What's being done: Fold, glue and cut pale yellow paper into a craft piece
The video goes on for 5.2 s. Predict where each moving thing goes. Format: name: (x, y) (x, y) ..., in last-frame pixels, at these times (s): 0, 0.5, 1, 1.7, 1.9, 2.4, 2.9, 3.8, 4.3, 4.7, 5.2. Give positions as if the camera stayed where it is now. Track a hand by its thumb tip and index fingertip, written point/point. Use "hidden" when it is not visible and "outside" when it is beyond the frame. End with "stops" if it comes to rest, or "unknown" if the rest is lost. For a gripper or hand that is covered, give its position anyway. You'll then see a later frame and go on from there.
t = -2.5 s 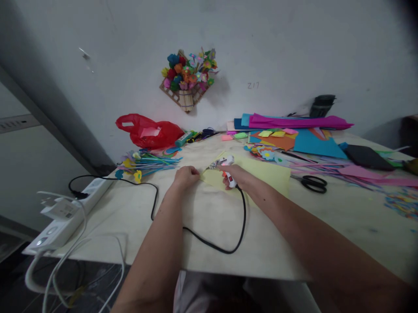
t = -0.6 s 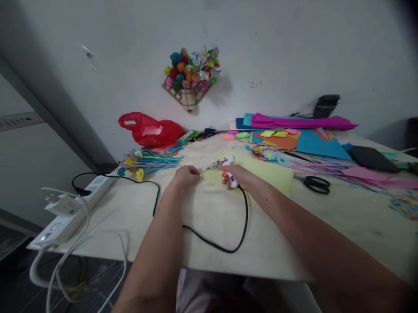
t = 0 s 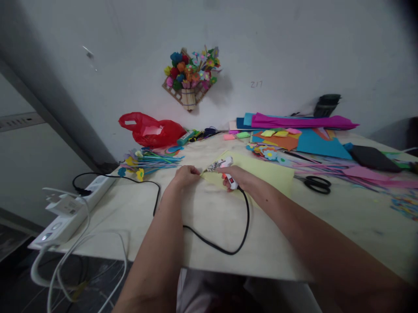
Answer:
white corded hot glue gun: (225, 167) (224, 167) (224, 168) (227, 165) (231, 163) (234, 161) (231, 163) (229, 165) (229, 166) (229, 165) (236, 161)
left hand: (199, 177)/(199, 176) (199, 177)/(199, 176) (199, 178)/(199, 176) (199, 177)/(199, 176) (199, 177)/(199, 177) (198, 170)/(199, 169) (207, 168)/(208, 166) (208, 169)/(209, 168) (205, 171)/(210, 168) (204, 169)/(210, 169) (210, 171)/(211, 170)
right hand: (216, 169)/(222, 176) (213, 168)/(221, 177) (213, 168)/(220, 178) (219, 166)/(223, 173) (222, 164)/(225, 171) (226, 161)/(228, 167) (222, 164)/(225, 171) (220, 168)/(224, 175) (219, 168)/(223, 176) (219, 169)/(223, 176) (229, 164)/(231, 169)

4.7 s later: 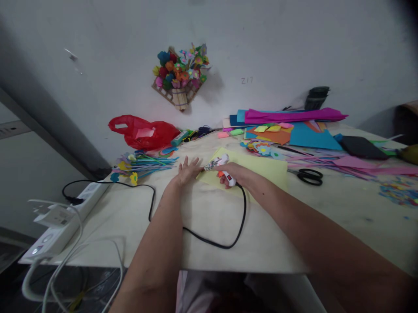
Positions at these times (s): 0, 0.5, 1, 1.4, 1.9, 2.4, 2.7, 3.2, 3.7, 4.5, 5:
white corded hot glue gun: (223, 163) (230, 159) (231, 158) (230, 159) (231, 159) (232, 159) stops
left hand: (199, 169)/(205, 168) (204, 170)/(206, 169) (195, 167)/(194, 160) (201, 169)/(197, 162) (197, 166)/(193, 160) (203, 174)/(200, 163) (206, 175)/(204, 164) (219, 179)/(214, 166) (222, 181)/(215, 165) (221, 177)/(217, 161) (221, 174)/(217, 159)
right hand: (214, 168)/(218, 175) (223, 163)/(225, 167) (223, 161)/(225, 165) (223, 162)/(225, 166) (222, 162)/(225, 166) (223, 160)/(225, 165) (223, 160)/(225, 163) (225, 158)/(228, 161) (226, 158)/(229, 162) stops

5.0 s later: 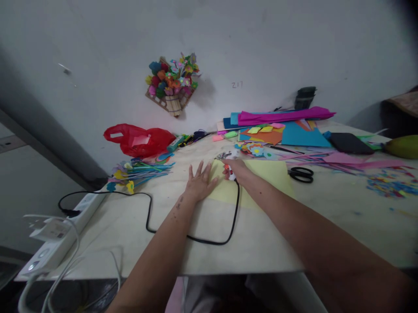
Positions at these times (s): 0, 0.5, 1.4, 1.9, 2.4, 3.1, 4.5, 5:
left hand: (216, 177)/(212, 163) (205, 173)/(206, 166) (214, 173)/(213, 164) (207, 172)/(202, 160) (208, 174)/(204, 175) (206, 184)/(203, 183) (211, 178)/(212, 169) (210, 176)/(212, 163)

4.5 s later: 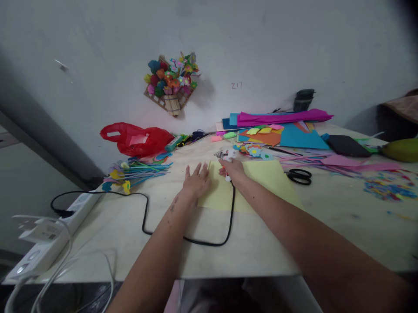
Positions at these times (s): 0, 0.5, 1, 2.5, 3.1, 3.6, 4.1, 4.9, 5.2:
left hand: (209, 179)/(210, 170) (208, 177)/(210, 163) (210, 177)/(212, 166) (210, 175)/(209, 167) (205, 167)/(203, 160) (204, 173)/(205, 169) (203, 172)/(205, 170) unknown

